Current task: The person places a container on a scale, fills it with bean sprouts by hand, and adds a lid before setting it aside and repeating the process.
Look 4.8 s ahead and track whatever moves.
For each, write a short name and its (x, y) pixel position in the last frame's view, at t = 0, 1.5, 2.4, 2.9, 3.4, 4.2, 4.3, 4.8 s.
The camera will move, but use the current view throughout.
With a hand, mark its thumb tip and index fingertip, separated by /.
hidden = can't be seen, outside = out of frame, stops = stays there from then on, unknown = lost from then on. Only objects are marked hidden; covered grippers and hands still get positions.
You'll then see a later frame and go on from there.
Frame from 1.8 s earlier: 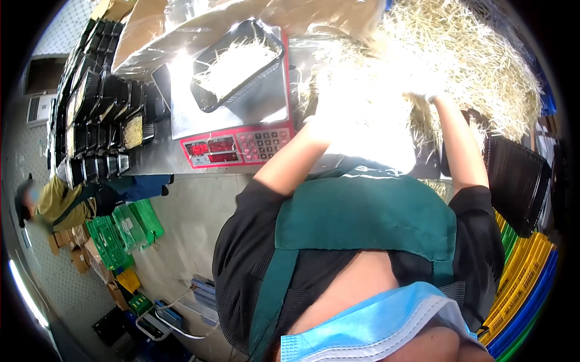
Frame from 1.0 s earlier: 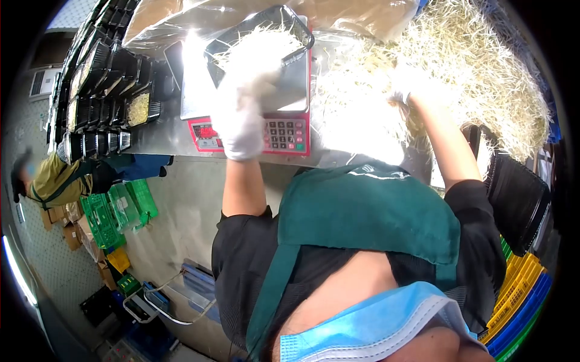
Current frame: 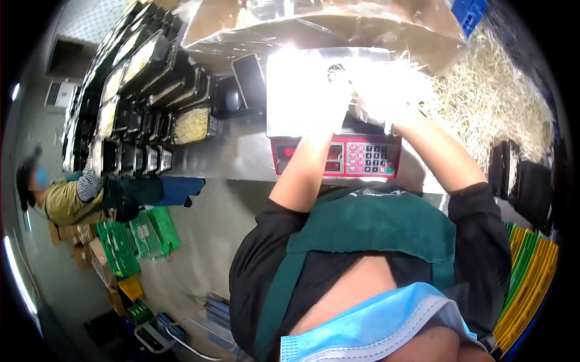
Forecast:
black plastic tray: (370, 92) (386, 98) (381, 99) (361, 102) (378, 99) (374, 96) (361, 93) (352, 95)
handful of bean sprouts: (381, 81) (391, 96) (382, 98) (361, 101) (380, 101) (374, 95) (361, 92) (360, 94)
left hand: (359, 77)/(321, 46) (375, 106)/(383, 87) (361, 115)/(361, 67) (370, 98)/(365, 62) (387, 101)/(393, 85) (378, 102)/(377, 72) (373, 104)/(372, 74) (362, 112)/(358, 75)
right hand: (346, 96)/(344, 71) (463, 96)/(456, 78) (464, 116)/(465, 91) (385, 119)/(374, 80) (419, 111)/(412, 95) (376, 110)/(369, 75) (367, 115)/(355, 81) (371, 10)/(374, 5)

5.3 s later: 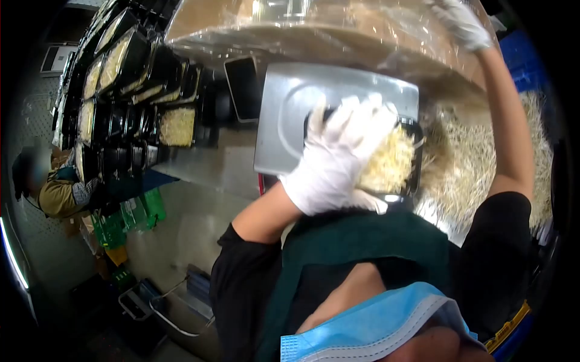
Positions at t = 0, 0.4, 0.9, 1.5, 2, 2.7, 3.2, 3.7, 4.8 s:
black plastic tray: (362, 154) (336, 233) (369, 168) (362, 147) (362, 154) (361, 159) (350, 158) (194, 136) (171, 127)
black plastic tray: (496, 228) (496, 228) (496, 228) (496, 228) (496, 228) (496, 228) hidden hidden (506, 248)
clear plastic lid: (419, 13) (343, 204) (370, 157) (363, 142) (363, 148) (361, 157) (350, 155) (193, 133) (166, 125)
handful of bean sprouts: (372, 156) (335, 233) (369, 169) (362, 148) (362, 156) (360, 161) (344, 161) (191, 138) hidden
left hand: (375, 208)/(384, 114) (306, 209)/(327, 123) (370, 139)/(370, 113) (315, 105)/(314, 92) (307, 116)/(303, 100) (324, 170)/(319, 139) (345, 198)/(359, 201) (196, 155)/(200, 148) (463, 219)/(472, 190)
right hand: (422, 13)/(415, 4) (402, 270)/(416, 225) (446, 142)/(436, 124) (406, 120)/(401, 110) (419, 149)/(420, 131) (410, 190)/(395, 189) (343, 108)/(360, 77) (461, 190)/(480, 147) (494, 257)/(501, 251)

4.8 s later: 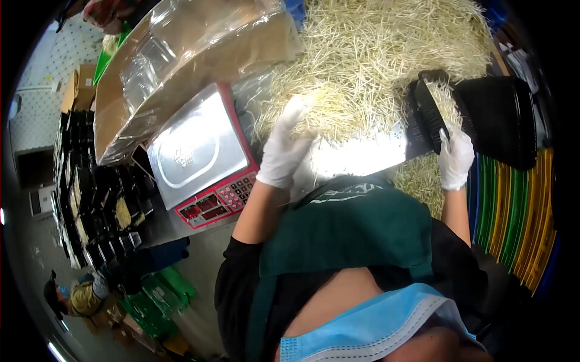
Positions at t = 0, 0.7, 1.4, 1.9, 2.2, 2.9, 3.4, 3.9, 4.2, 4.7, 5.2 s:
black plastic tray: (440, 109) (191, 148) stops
left hand: (315, 132)/(301, 101) (153, 187)/(134, 187) (318, 103)/(327, 79) (320, 133)/(312, 101) (332, 113)/(328, 86) (304, 111)/(291, 98) (315, 153)/(298, 118) (325, 124)/(320, 105) (308, 110)/(310, 94) (314, 120)/(307, 96) (341, 166)/(340, 159)
right hand: (445, 133)/(446, 120) (403, 22)/outside outside (315, 114)/(311, 85) (375, 77)/(351, 53) (336, 89)/(328, 59) (314, 91)/(310, 64) (317, 134)/(308, 109) (329, 108)/(315, 100) (337, 69)/(324, 56) (289, 144)/(288, 106)

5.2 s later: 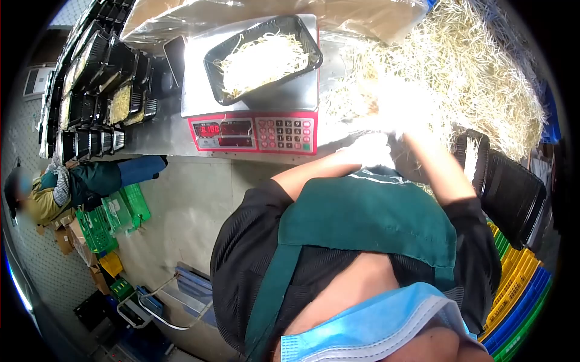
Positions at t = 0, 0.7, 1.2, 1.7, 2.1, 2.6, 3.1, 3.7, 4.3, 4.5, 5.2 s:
black plastic tray: (263, 60) (263, 60) (274, 50) (297, 55) (275, 68) (271, 72) (269, 72) (278, 75) (271, 76) (268, 77) (265, 76)
handful of bean sprouts: hidden (383, 117) (425, 80) (281, 52) (264, 61) (272, 69) (271, 71) (277, 75) (273, 75) (269, 77) (266, 76)
left hand: (385, 159)/(384, 153) (378, 145)/(385, 107) (241, 54)/(219, 32) (270, 62)/(266, 45) (271, 69)/(277, 45) (283, 76)/(290, 50) (250, 62)/(265, 42) (279, 84)/(283, 55) (279, 83)/(285, 60) (264, 72)/(283, 57) (235, 92)/(258, 48)
right hand: (359, 114)/(373, 81) (380, 103)/(377, 75) (418, 91)/(420, 57) (264, 66)/(271, 29) (272, 77)/(265, 41) (309, 54)/(310, 44) (400, 89)/(395, 60) (301, 62)/(299, 36) (343, 60)/(343, 53) (383, 77)/(384, 60) (386, 85)/(390, 71)

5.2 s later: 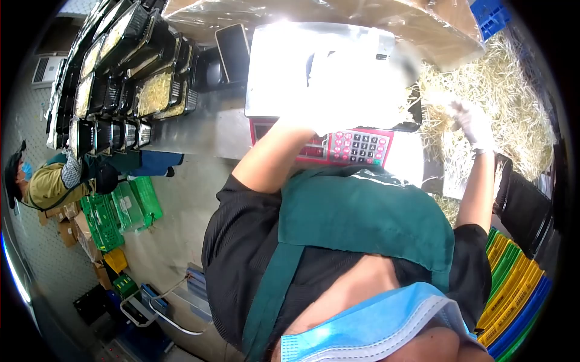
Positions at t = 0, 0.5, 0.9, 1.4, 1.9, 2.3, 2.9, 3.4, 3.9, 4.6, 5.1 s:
black plastic tray: (365, 91) (361, 84) (361, 84) (361, 84) (361, 84) (361, 84) (355, 76) (356, 82) (354, 75) (154, 91) (149, 89)
clear plastic lid: hidden hidden hidden hidden outside (399, 75) (355, 75) (356, 80) (353, 73) (155, 89) (143, 86)
handful of bean sprouts: (367, 91) (362, 84) (362, 84) (362, 84) (362, 84) (362, 84) (356, 76) (356, 82) (350, 76) (152, 93) hidden
left hand: (369, 108)/(380, 66) (234, 56)/(193, 56) (249, 44)/(204, 44) (214, 124)/(192, 117) (208, 114)/(190, 102) (367, 112)/(395, 75) (323, 31)/(317, 20) (313, 49)/(309, 41) (308, 90)/(322, 101) (144, 111)/(151, 105) (209, 98)/(212, 93)
right hand: (450, 115)/(452, 101) (442, 96)/(438, 72) (417, 7)/outside outside outside (449, 95)/(451, 59) (397, 46)/(397, 43) (397, 58)/(396, 61) (401, 84)/(403, 81) (394, 52)/(393, 25) (496, 184)/(513, 183)

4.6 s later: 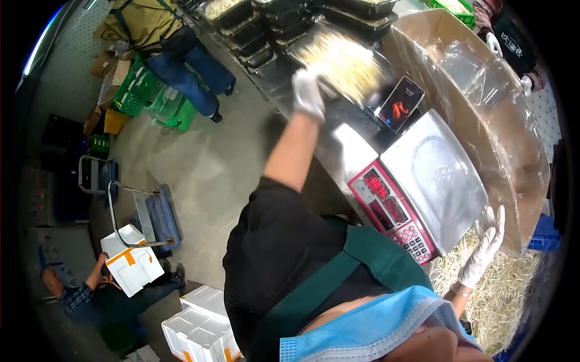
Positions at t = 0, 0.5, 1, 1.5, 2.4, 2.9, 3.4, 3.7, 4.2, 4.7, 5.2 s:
black plastic tray: (343, 63) (334, 54) stops
black plastic tray: hidden (456, 336) (450, 341) (472, 294) (470, 206) stops
clear plastic lid: (343, 62) (337, 49) stops
left hand: (324, 66)/(332, 70) (383, 125)/(383, 122) (454, 317)/(456, 314) (486, 287)/(486, 277) (465, 269)/(476, 263) (452, 289)/(467, 283) (465, 283)/(473, 273) (464, 279)/(471, 266) (470, 278)/(478, 266) (467, 281)/(474, 271) (455, 279)/(467, 263)
right hand: (494, 226)/(503, 209) (454, 338)/(464, 347) (440, 343)/(443, 344) (459, 334)/(482, 330) (498, 320)/(506, 310) (475, 277)/(483, 274) (464, 294)/(479, 282) (474, 305)/(484, 293) (479, 308)/(488, 295) (483, 306)/(500, 291) (460, 279)/(478, 263)

